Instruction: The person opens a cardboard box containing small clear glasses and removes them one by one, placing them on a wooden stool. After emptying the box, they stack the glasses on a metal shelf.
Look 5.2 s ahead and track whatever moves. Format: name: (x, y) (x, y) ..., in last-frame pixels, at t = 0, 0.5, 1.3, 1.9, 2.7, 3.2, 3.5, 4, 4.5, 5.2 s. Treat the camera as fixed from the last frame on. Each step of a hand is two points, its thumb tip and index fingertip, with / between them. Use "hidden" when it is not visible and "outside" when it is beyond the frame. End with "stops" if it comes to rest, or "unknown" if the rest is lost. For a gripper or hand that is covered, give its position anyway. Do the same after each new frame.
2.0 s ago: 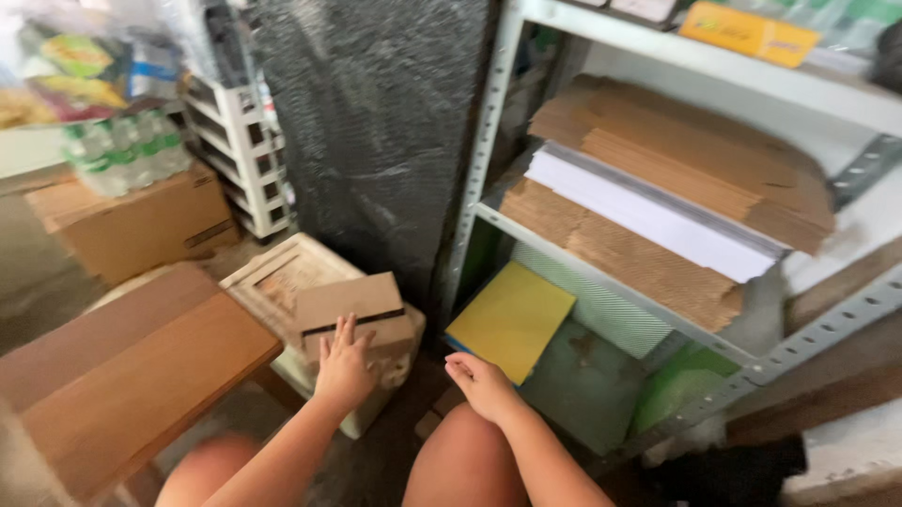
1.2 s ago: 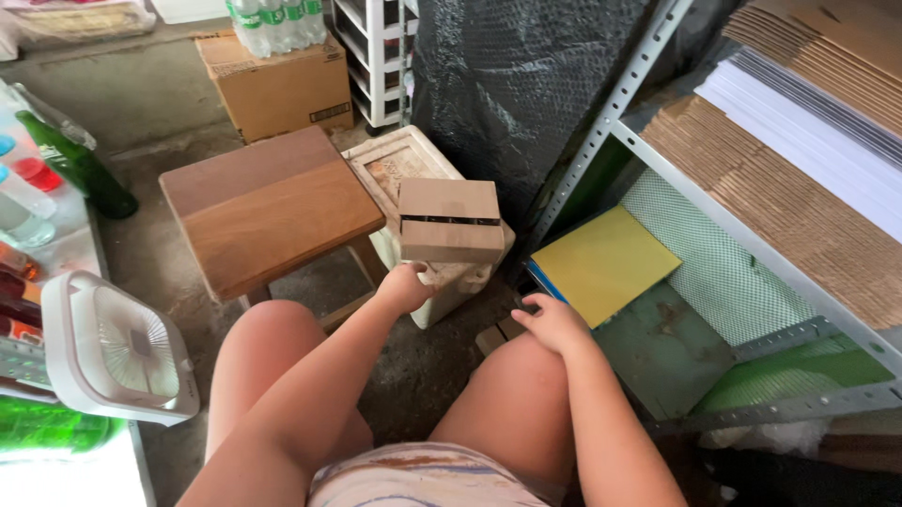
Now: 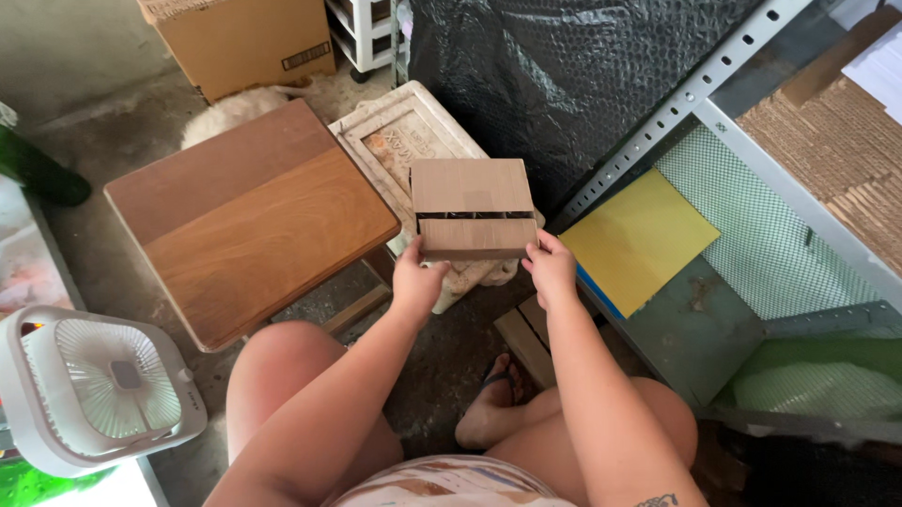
small cardboard box with dividers: (474, 211) (472, 212) (473, 211) (471, 212) (471, 221) (468, 231) (467, 231) (471, 222) stops
left hand: (450, 266)/(419, 239) (444, 256)/(423, 231) (447, 237)/(430, 216) (437, 247)/(432, 230) (426, 260)/(423, 267) (449, 337)/(421, 304) (420, 330)/(416, 311) (485, 253)/(486, 235) (518, 240)/(509, 224) (515, 239)/(509, 215)
right hand: (525, 242)/(537, 231) (532, 243)/(539, 234) (531, 237)/(538, 229) (531, 227)/(538, 228) (545, 250)/(538, 256) (500, 311)/(510, 293) (506, 292)/(514, 288) (522, 245)/(526, 222) (519, 240)/(529, 221) (516, 237)/(533, 214)

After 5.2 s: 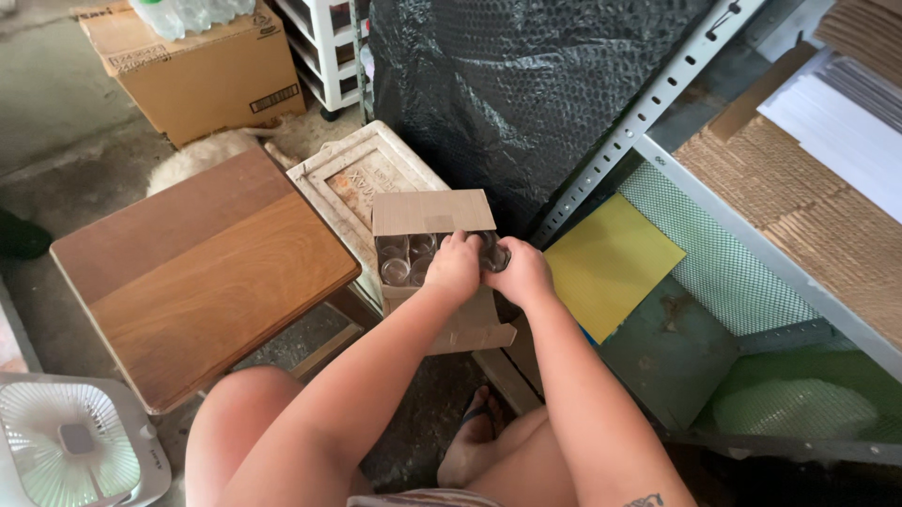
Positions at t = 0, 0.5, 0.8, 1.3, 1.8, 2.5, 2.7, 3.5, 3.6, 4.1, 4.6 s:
small clear shot glass: (495, 256) (461, 240) (409, 232) (270, 191) (231, 153) stops
left hand: (482, 275)/(475, 251) (453, 259)/(448, 220) (401, 261)/(390, 215) (264, 218)/(233, 178) (222, 171)/(191, 134) (232, 169)/(197, 138) (225, 178)/(187, 151) (418, 267)/(416, 253) (428, 273)/(426, 260) (443, 283)/(445, 268) (447, 289)/(448, 263)
right hand: (479, 275)/(497, 251) (456, 260)/(474, 218) (418, 256)/(422, 209) (281, 211)/(287, 169) (241, 166)/(245, 129) (244, 166)/(250, 134) (249, 178)/(264, 143) (465, 259)/(469, 247) (468, 272)/(473, 256) (466, 286)/(460, 258) (455, 286)/(459, 264)

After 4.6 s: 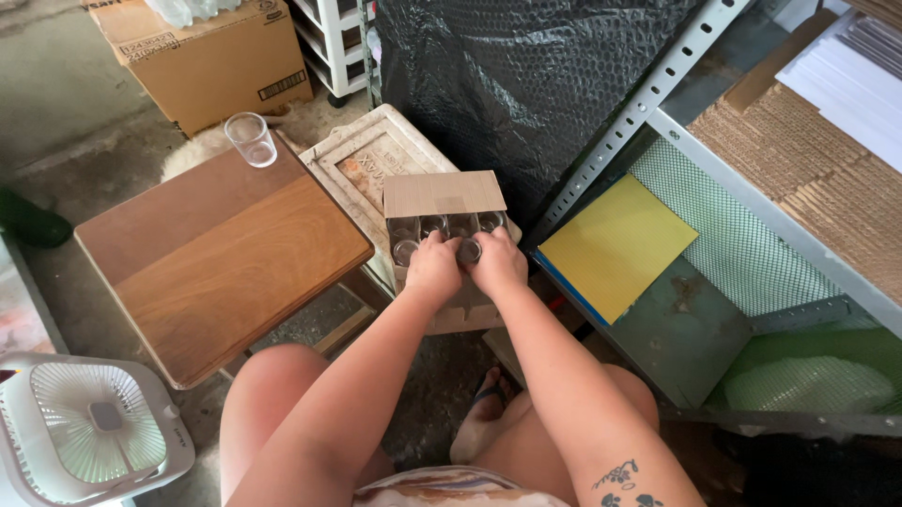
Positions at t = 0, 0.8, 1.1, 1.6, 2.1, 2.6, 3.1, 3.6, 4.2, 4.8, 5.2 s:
small clear shot glass: (469, 252) (476, 229) (457, 220) (387, 199) (286, 182) (265, 163) (264, 162) (268, 164) stops
left hand: (459, 269)/(460, 243) (463, 236)/(452, 243) (448, 215)/(442, 227) (384, 210)/(354, 184) (291, 198)/(255, 164) (267, 179)/(236, 156) (267, 176)/(235, 158) (278, 188)/(234, 166) (408, 238)/(399, 231) (442, 182)/(437, 148) (448, 150)/(445, 153)
right hand: (468, 265)/(471, 244) (466, 243)/(488, 222) (455, 232)/(483, 204) (375, 222)/(397, 192) (289, 203)/(300, 169) (280, 183)/(280, 156) (281, 177)/(277, 152) (284, 191)/(297, 156) (417, 208)/(426, 212) (485, 235)/(488, 218) (441, 333)/(446, 327)

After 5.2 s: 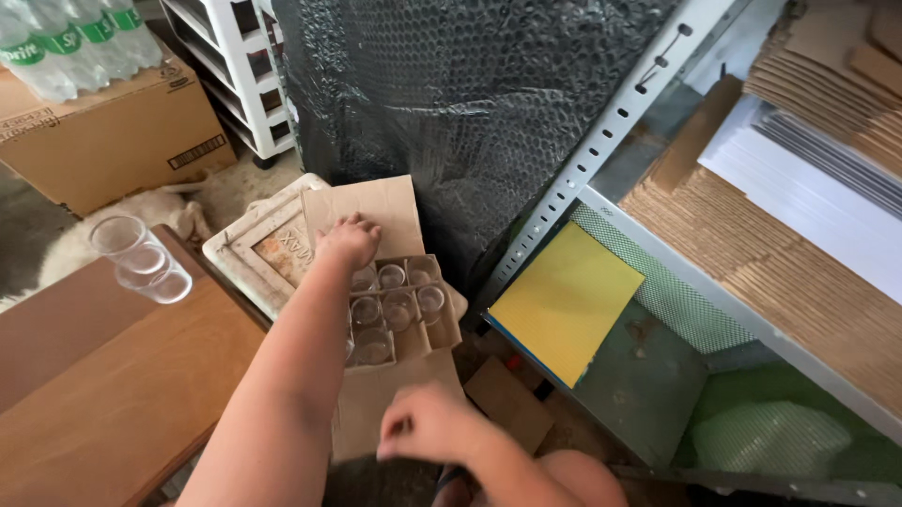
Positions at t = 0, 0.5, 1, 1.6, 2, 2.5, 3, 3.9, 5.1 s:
small clear shot glass: (372, 348) (372, 348) (372, 348) (375, 342) (383, 339) (388, 332) (380, 326) (279, 299) (194, 296)
left hand: (378, 225)/(376, 226) (383, 225)/(378, 231) (367, 284)/(365, 262) (354, 361)/(360, 345) (355, 347)/(357, 346) (376, 350)/(357, 335) (375, 349)/(351, 326) (271, 339)/(238, 301) (175, 329)/(139, 306)
right hand: (380, 455)/(386, 445) (362, 490)/(359, 451) (395, 372)/(389, 360) (391, 353)/(382, 328) (394, 355)/(387, 328) (384, 361)/(388, 327) (375, 360)/(390, 327) (279, 328)/(291, 283) (189, 316)/(203, 274)

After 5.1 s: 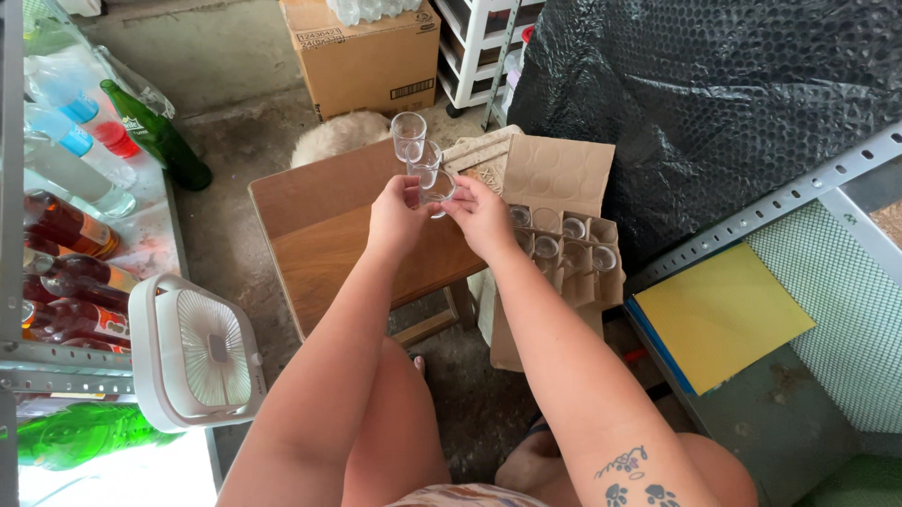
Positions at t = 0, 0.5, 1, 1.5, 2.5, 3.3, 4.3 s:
small clear shot glass: (520, 270) (520, 270) (523, 269) (527, 269) (539, 251) (447, 213) (367, 161)
left hand: (440, 208)/(419, 184) (439, 200)/(416, 177) (520, 268)/(519, 257) (517, 279)/(509, 276) (520, 241)/(524, 239) (443, 220)/(419, 209) (374, 180)/(346, 152)
right hand: (442, 204)/(457, 177) (485, 212)/(495, 190) (536, 266)/(536, 250) (526, 279)/(527, 259) (533, 266)/(551, 240) (446, 244)/(468, 221) (365, 209)/(381, 164)

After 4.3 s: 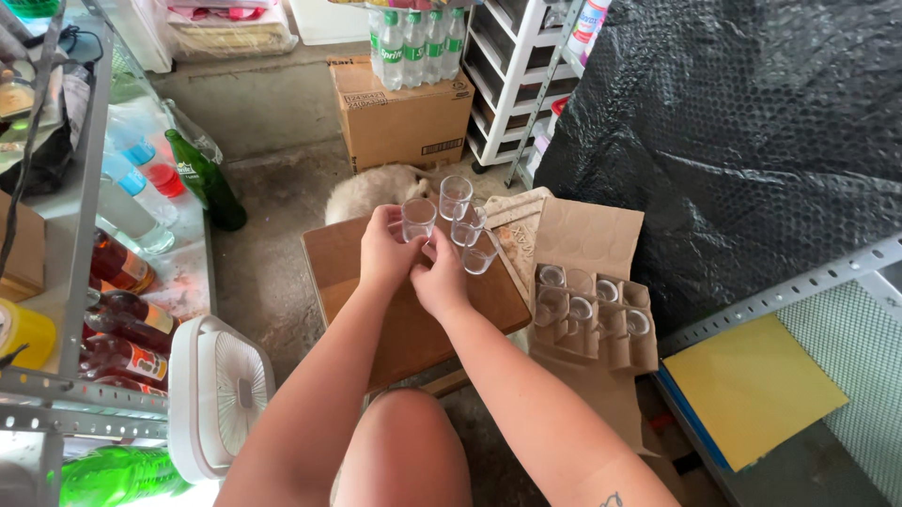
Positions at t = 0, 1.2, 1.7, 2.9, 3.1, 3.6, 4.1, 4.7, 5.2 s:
small clear shot glass: (579, 308) (579, 308) hidden (579, 310) (577, 310) (593, 311) (610, 315) (618, 316) (511, 294)
left hand: (427, 240)/(401, 213) (429, 247)/(387, 212) (577, 307)/(573, 288) (570, 344)/(567, 317) (566, 336)/(566, 319) (574, 315)/(568, 312) (595, 302)/(578, 314) (618, 309)/(598, 301) (526, 320)/(492, 280)
right hand: (417, 268)/(433, 225) (444, 300)/(446, 279) (586, 306)/(588, 299) (574, 327)/(590, 303) (573, 324)/(588, 301) (583, 321)/(601, 300) (599, 324)/(631, 299) (599, 332)/(636, 310) (510, 318)/(533, 302)

